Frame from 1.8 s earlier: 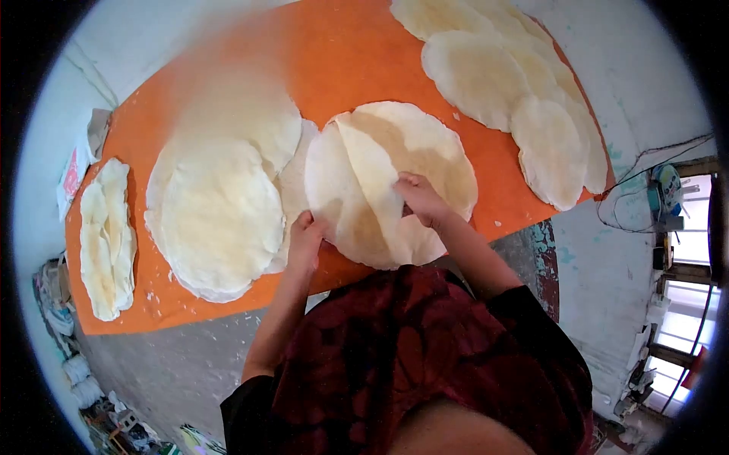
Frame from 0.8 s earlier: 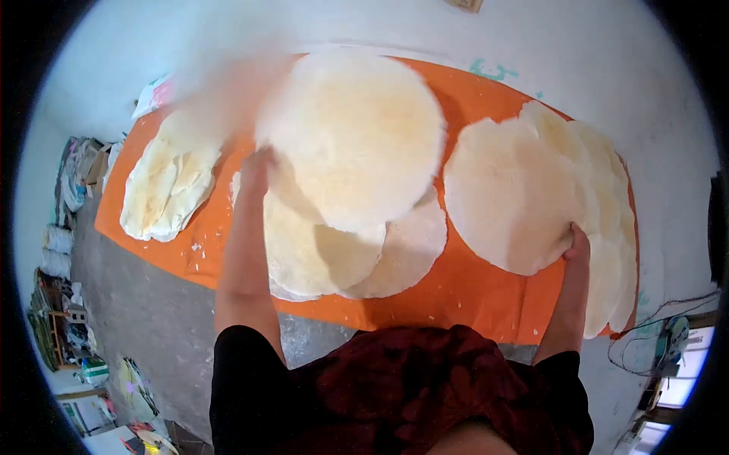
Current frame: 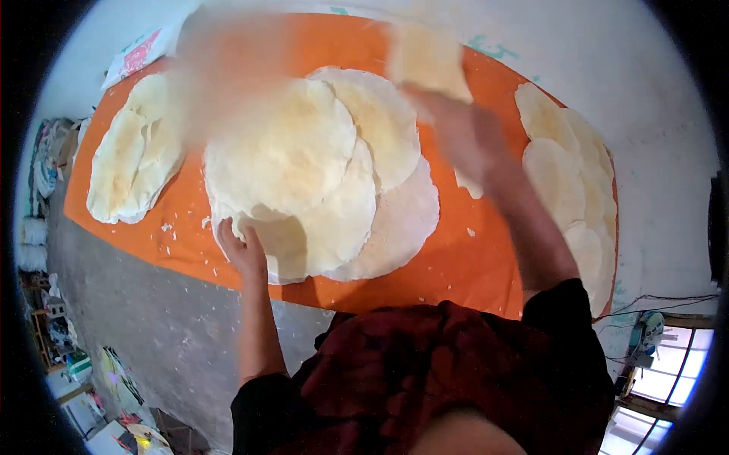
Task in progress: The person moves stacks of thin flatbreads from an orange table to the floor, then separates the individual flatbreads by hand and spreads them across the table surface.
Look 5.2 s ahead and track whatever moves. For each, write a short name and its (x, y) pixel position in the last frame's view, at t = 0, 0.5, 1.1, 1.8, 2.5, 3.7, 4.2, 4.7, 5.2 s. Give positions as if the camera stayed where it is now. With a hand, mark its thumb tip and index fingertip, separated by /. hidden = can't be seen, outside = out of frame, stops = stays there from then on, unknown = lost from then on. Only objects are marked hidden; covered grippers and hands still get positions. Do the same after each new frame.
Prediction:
thin round flatbread: (433, 74) (358, 166) (339, 161) (339, 161) (339, 161) hidden hidden hidden hidden
thin round flatbread: hidden hidden hidden (517, 254) (490, 218) (290, 207) stops
thin round flatbread: (587, 264) (587, 264) (594, 275) (564, 257) (549, 221) (313, 106) (329, 133) stops
thin round flatbread: (552, 182) (552, 182) (552, 182) (552, 182) (552, 182) (552, 182) (552, 182) (552, 191) (541, 217)
left hand: (246, 227)/(230, 219) (370, 283)/(366, 269) (481, 291)/(478, 286) (518, 269)/(516, 258) (482, 199)/(481, 192) (273, 305)/(274, 300) (371, 297)/(371, 294) (465, 290)/(465, 289) (520, 261)/(509, 252)
right hand: (436, 120)/(415, 96) (384, 241)/(373, 225) (558, 273)/(564, 270) (518, 241)/(515, 230) (579, 232)/(570, 225) (328, 155)/(322, 150) (453, 197)/(452, 179) (549, 233)/(552, 222) (548, 222)/(543, 225)

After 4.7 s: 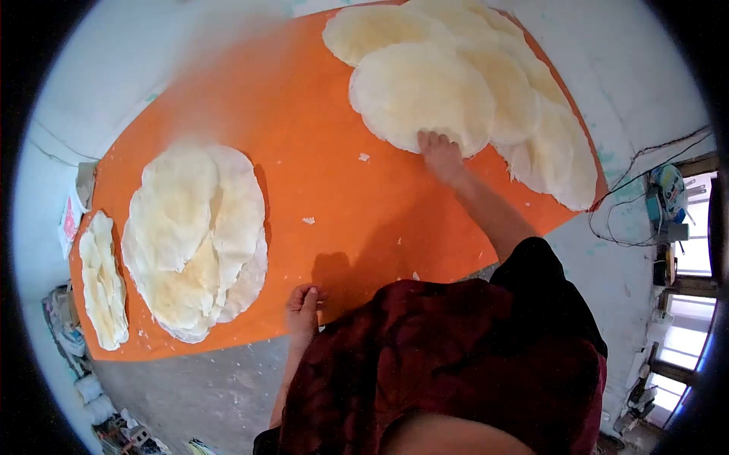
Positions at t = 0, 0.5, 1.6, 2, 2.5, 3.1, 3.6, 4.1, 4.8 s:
thin round flatbread: hidden (422, 155) (207, 315) (183, 337) (224, 302) (164, 323) (143, 268) (132, 261) (106, 312)
thin round flatbread: (421, 98) (396, 145) (315, 218) (299, 233) (309, 226) (327, 193) (320, 170) (330, 174) (150, 172)
left hand: (312, 289)/(316, 288) (335, 237)/(333, 226) (265, 271)/(258, 240) (244, 283)/(247, 269) (242, 279)/(247, 280) (221, 229)/(231, 222) (123, 267)/(126, 264) (109, 256)/(104, 257) (186, 293)/(173, 281)
right hand: (430, 153)/(428, 138) (364, 159)/(366, 165) (258, 255)/(263, 260) (244, 272)/(249, 274) (280, 254)/(283, 258) (313, 206)/(309, 199) (376, 154)/(373, 152) (375, 148)/(373, 145) (115, 248)/(105, 240)

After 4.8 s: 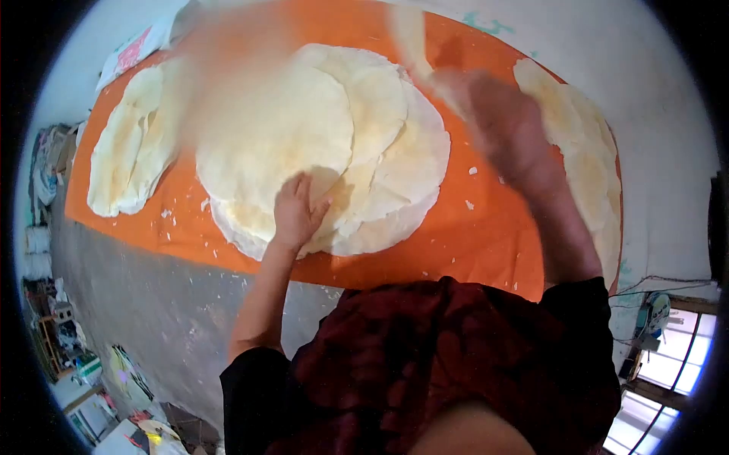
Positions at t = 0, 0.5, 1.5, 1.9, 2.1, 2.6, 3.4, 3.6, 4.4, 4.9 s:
thin round flatbread: (427, 66) (356, 166) (389, 158) (389, 158) (389, 158) (389, 158) (389, 158) (389, 158) (389, 158) hidden
thin round flatbread: hidden hidden hidden hidden (557, 136) (532, 222) (528, 223) (525, 211) (296, 159) (299, 189)
thin round flatbread: (541, 91) (541, 91) (547, 108) (552, 107) (546, 128) (527, 215) (528, 215) (553, 202) (565, 151) (353, 109)
left hand: (329, 202)/(315, 179) (395, 288)/(386, 281) (489, 241)/(490, 218) (496, 240)/(494, 218) (496, 237)/(495, 217) (482, 210)/(488, 211) (507, 215)/(504, 214) (532, 184)/(525, 188) (264, 226)/(262, 217) (328, 299)/(329, 294)
right hand: (465, 107)/(447, 82) (378, 239)/(367, 231) (564, 147)/(562, 148) (563, 133)/(563, 138) (552, 155)/(553, 162) (552, 271)/(551, 275) (518, 227)/(514, 220) (579, 216)/(574, 212) (586, 109)/(580, 98) (349, 167)/(334, 153)

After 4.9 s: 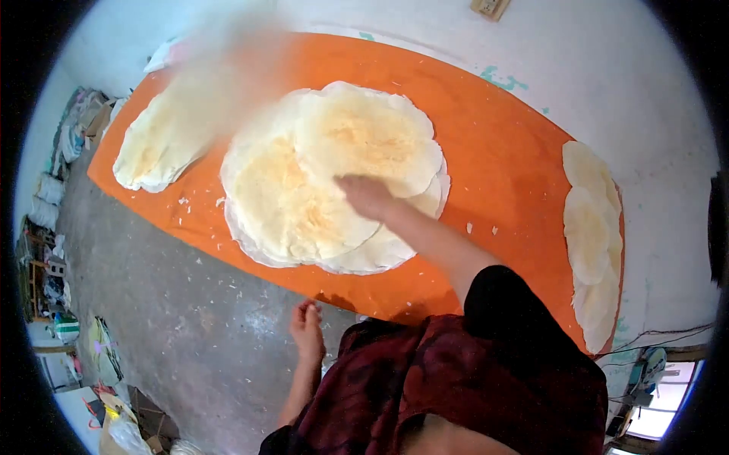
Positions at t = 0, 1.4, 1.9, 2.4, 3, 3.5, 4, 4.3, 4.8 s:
thin round flatbread: (364, 142) (413, 157) (413, 157) (413, 157) (413, 157) (413, 157) hidden hidden hidden
thin round flatbread: hidden hidden (573, 279) (537, 252) (356, 85) (325, 144) (309, 163) hidden hidden
thin round flatbread: (585, 233) (590, 228) (555, 268) (560, 252) (567, 249) (563, 165) (392, 161) (393, 175) (393, 175)
left hand: (312, 306)/(314, 302) (521, 313)/(516, 315) (558, 290)/(541, 262) (507, 231)/(504, 232) (293, 130)/(297, 123) (300, 202)/(306, 202) (414, 298)/(418, 298) (474, 297)/(474, 295) (579, 278)/(574, 281)
right hand: (352, 190)/(342, 177) (582, 257)/(583, 251) (549, 274)/(537, 276) (590, 256)/(586, 253) (597, 252)/(595, 251) (574, 155)/(568, 146) (438, 219)/(432, 208) (527, 247)/(526, 235) (594, 333)/(593, 331)

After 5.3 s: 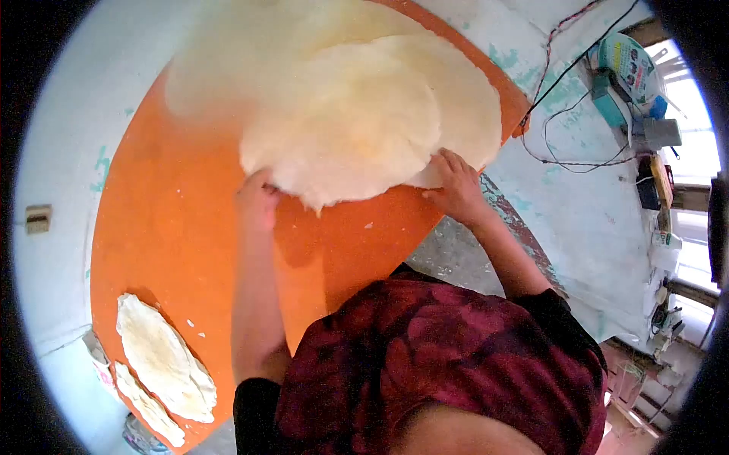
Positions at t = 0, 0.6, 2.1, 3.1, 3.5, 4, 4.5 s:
ragged-edged thin flatbread: (342, 125) (238, 252) (205, 212) stops
thin round flatbread: (456, 102) (405, 104) (390, 144) (274, 188) (279, 231) (212, 273) (175, 285)
thin round flatbread: hidden hidden hidden (339, 233) (339, 233) (358, 186) (131, 228)
left hand: (263, 170)/(264, 163) (258, 300)/(229, 298) (214, 326)/(213, 325) (209, 298)/(220, 284) (231, 270)/(235, 258) (211, 316)/(186, 317) (278, 319)/(248, 305)
right hand: (432, 190)/(434, 158) (426, 180)/(417, 163) (391, 159)/(396, 155) (254, 251)/(247, 240) (358, 237)/(347, 220) (394, 202)/(384, 183) (205, 209)/(204, 196)

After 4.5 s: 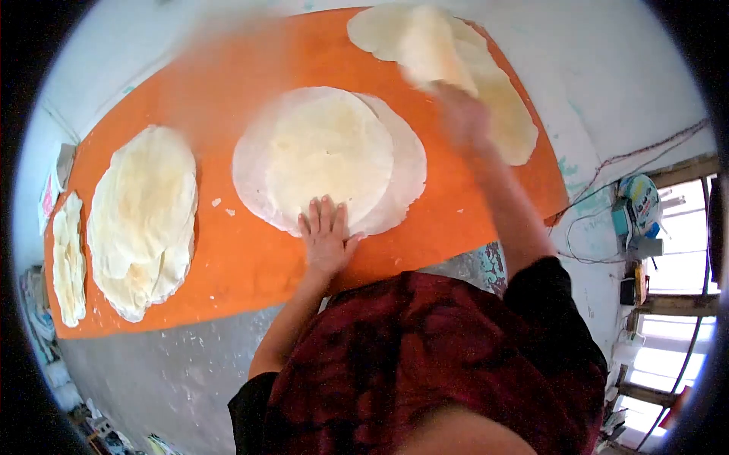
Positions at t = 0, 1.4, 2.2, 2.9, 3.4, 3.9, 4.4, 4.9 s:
thin round flatbread: hidden (456, 175) (340, 191) (333, 214) stops
thin round flatbread: (435, 55) (476, 163) (517, 123) (343, 127) (325, 135) stops
thin round flatbread: (382, 32) (382, 32) (382, 32) (382, 32) (398, 39) (400, 31) (414, 149) (420, 152)
left hand: (359, 234)/(342, 204) (466, 174)/(446, 165) (287, 187)/(280, 188) (377, 229)/(369, 224) (396, 214)/(391, 215) (394, 209)/(390, 210) (438, 152)/(409, 139) (451, 166)/(420, 142)
right hand: (443, 102)/(441, 97) (464, 187)/(451, 170) (562, 98)/(554, 95) (375, 162)/(357, 145) (417, 66)/(414, 59) (424, 41)/(421, 40) (411, 134)/(405, 149) (429, 138)/(414, 152)

